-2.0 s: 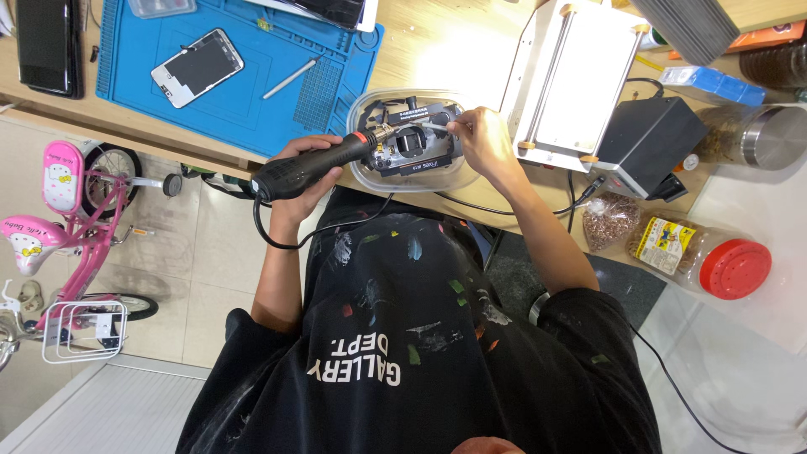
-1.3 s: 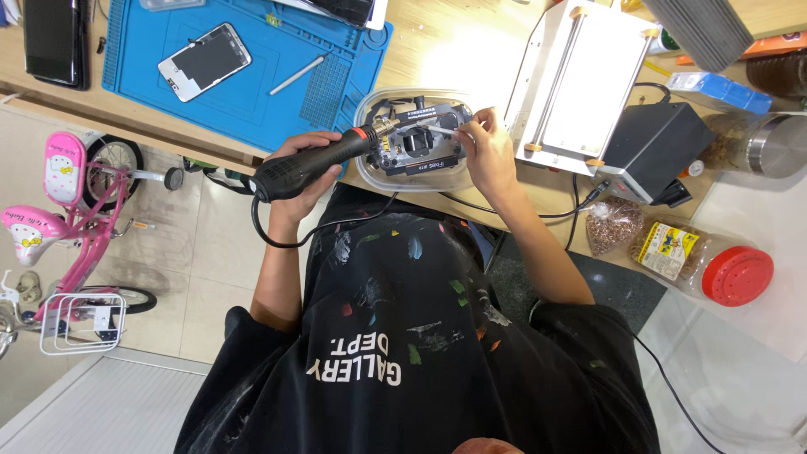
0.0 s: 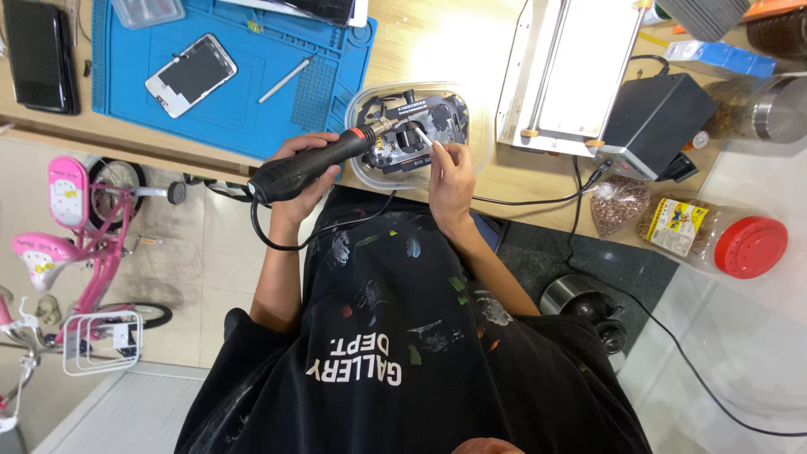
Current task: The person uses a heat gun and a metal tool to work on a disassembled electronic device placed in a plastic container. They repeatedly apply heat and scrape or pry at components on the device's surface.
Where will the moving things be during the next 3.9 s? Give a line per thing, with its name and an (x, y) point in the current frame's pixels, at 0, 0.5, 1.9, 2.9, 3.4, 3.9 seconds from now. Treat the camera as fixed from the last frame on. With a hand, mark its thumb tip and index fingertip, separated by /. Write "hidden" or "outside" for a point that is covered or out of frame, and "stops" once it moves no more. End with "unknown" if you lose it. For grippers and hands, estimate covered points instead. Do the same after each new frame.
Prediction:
black heat gun with red ring: (311, 164) (314, 158) (326, 157) (325, 151) stops
thin silver metal scraping tool: (430, 143) (429, 152) (451, 159) (455, 138) (452, 152) (441, 155)
left hand: (341, 166)/(325, 142) (343, 165)/(329, 140) (356, 165)/(345, 140) (356, 161)/(343, 135) stops
right hand: (432, 152)/(434, 142) (431, 154)/(432, 153) (455, 169)/(458, 162) (463, 143)/(463, 138) (457, 159)/(459, 151) (443, 165)/(446, 158)

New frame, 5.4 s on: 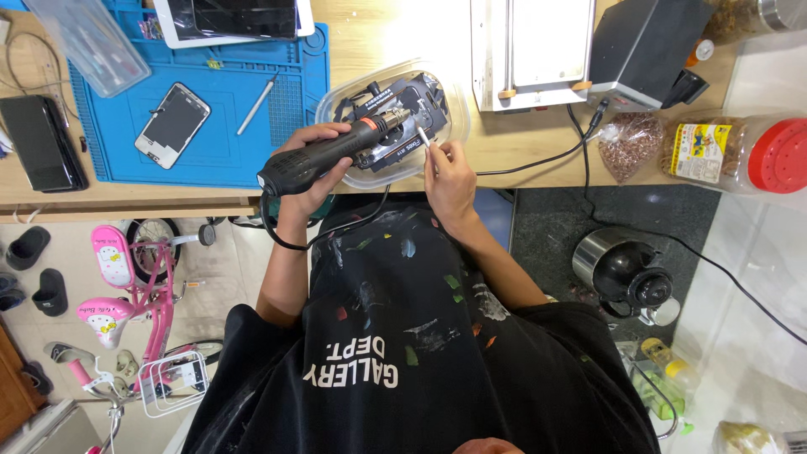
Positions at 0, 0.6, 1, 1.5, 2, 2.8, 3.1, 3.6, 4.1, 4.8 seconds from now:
black heat gun with red ring: (323, 154) (320, 157) (321, 157) (319, 158) (318, 157) (315, 159) (317, 156) (317, 160) (312, 160) (281, 203)
thin silver metal scraping tool: (427, 143) (432, 141) (436, 143) (431, 147) (441, 138) (449, 131) (446, 123) (446, 117) (449, 119) (443, 97)
left hand: (353, 159)/(336, 134) (353, 161)/(334, 137) (351, 162)/(334, 138) (350, 161)/(333, 138) (349, 161)/(329, 137) (347, 160)/(328, 137) (346, 159)/(327, 136) (347, 162)/(328, 139) (345, 160)/(324, 138) (308, 194)/(280, 181)
right hand: (427, 153)/(430, 145) (434, 151)/(436, 139) (440, 155)/(442, 151) (432, 154)/(436, 150) (445, 143)/(447, 140) (456, 139)/(457, 132) (454, 129)/(455, 122) (455, 120)/(455, 116) (456, 123)/(457, 117) (462, 89)/(459, 83)

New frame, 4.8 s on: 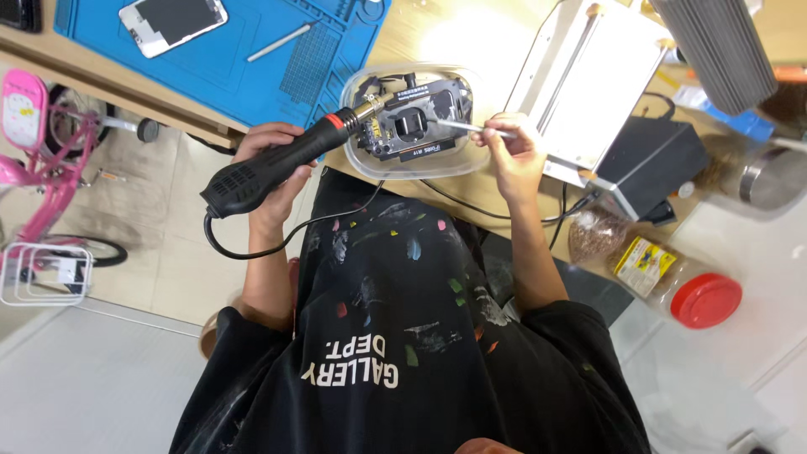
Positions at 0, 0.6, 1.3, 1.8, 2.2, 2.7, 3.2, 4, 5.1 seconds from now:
black heat gun with red ring: (280, 161) (290, 168) (291, 169) (291, 169) (292, 168) (290, 168) (289, 170) (281, 175) (312, 141)
thin silver metal scraping tool: (469, 127) (441, 132) (440, 136) (437, 142) (445, 139) (439, 145) (437, 136) (449, 135) (423, 161)
left hand: (313, 165)/(288, 139) (317, 169)/(294, 145) (322, 169)/(298, 147) (324, 169)/(299, 146) (323, 168)/(298, 145) (321, 168)/(298, 146) (323, 170)/(299, 147) (314, 173)/(288, 153) (342, 156)/(334, 124)
right hand: (489, 130)/(490, 123) (455, 133)/(451, 127) (451, 141)/(451, 136) (452, 145)/(449, 139) (461, 143)/(457, 138) (452, 147)/(449, 143) (454, 139)/(452, 135) (455, 137)/(459, 134) (419, 164)/(425, 162)

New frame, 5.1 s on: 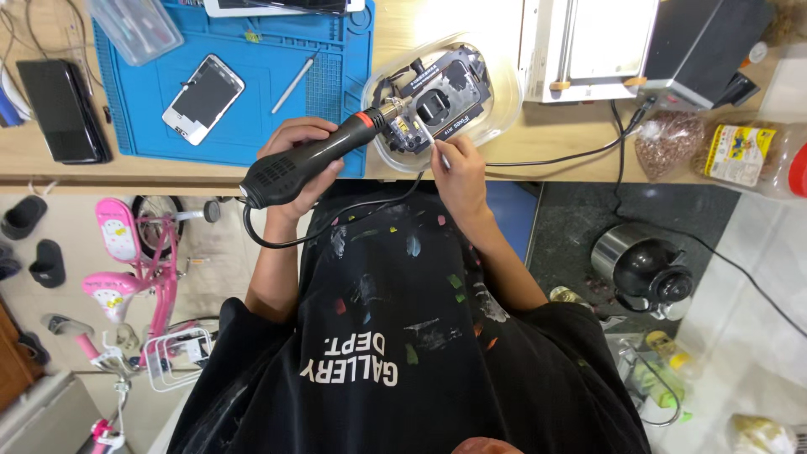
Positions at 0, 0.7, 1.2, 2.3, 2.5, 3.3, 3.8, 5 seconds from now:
thin silver metal scraping tool: (434, 143) (415, 142) stops
right hand: (432, 147)/(436, 143) (414, 157)/(418, 154) (414, 159)/(419, 154) (413, 154)/(419, 156) stops

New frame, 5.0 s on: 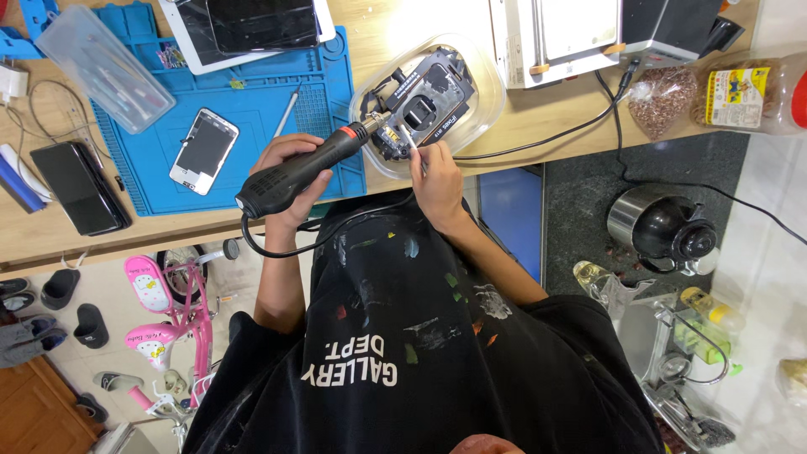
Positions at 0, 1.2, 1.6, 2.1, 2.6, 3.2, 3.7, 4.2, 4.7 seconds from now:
black heat gun with red ring: (303, 169) (300, 168) (308, 172) (320, 172) (321, 177) (324, 179) (323, 172) stops
thin silver metal scraping tool: (411, 141) (423, 129) (426, 120) (430, 102) (426, 103) (428, 96) (423, 112) (420, 114) (416, 113)
left hand: (333, 169)/(311, 148) (331, 163)/(306, 144) (337, 165)/(312, 149) (349, 165)/(324, 150) (350, 166)/(324, 156) (351, 166)/(326, 156) (349, 164)/(326, 152) (347, 162)/(324, 148) (343, 162)/(319, 150)
right hand: (412, 150)/(420, 156) (427, 135)/(434, 136) (430, 127)/(437, 126) (434, 107)/(439, 104) (430, 108)/(435, 104) (431, 102)/(435, 98) (426, 118)/(428, 111) (424, 119)/(426, 114) (419, 118)/(423, 115)

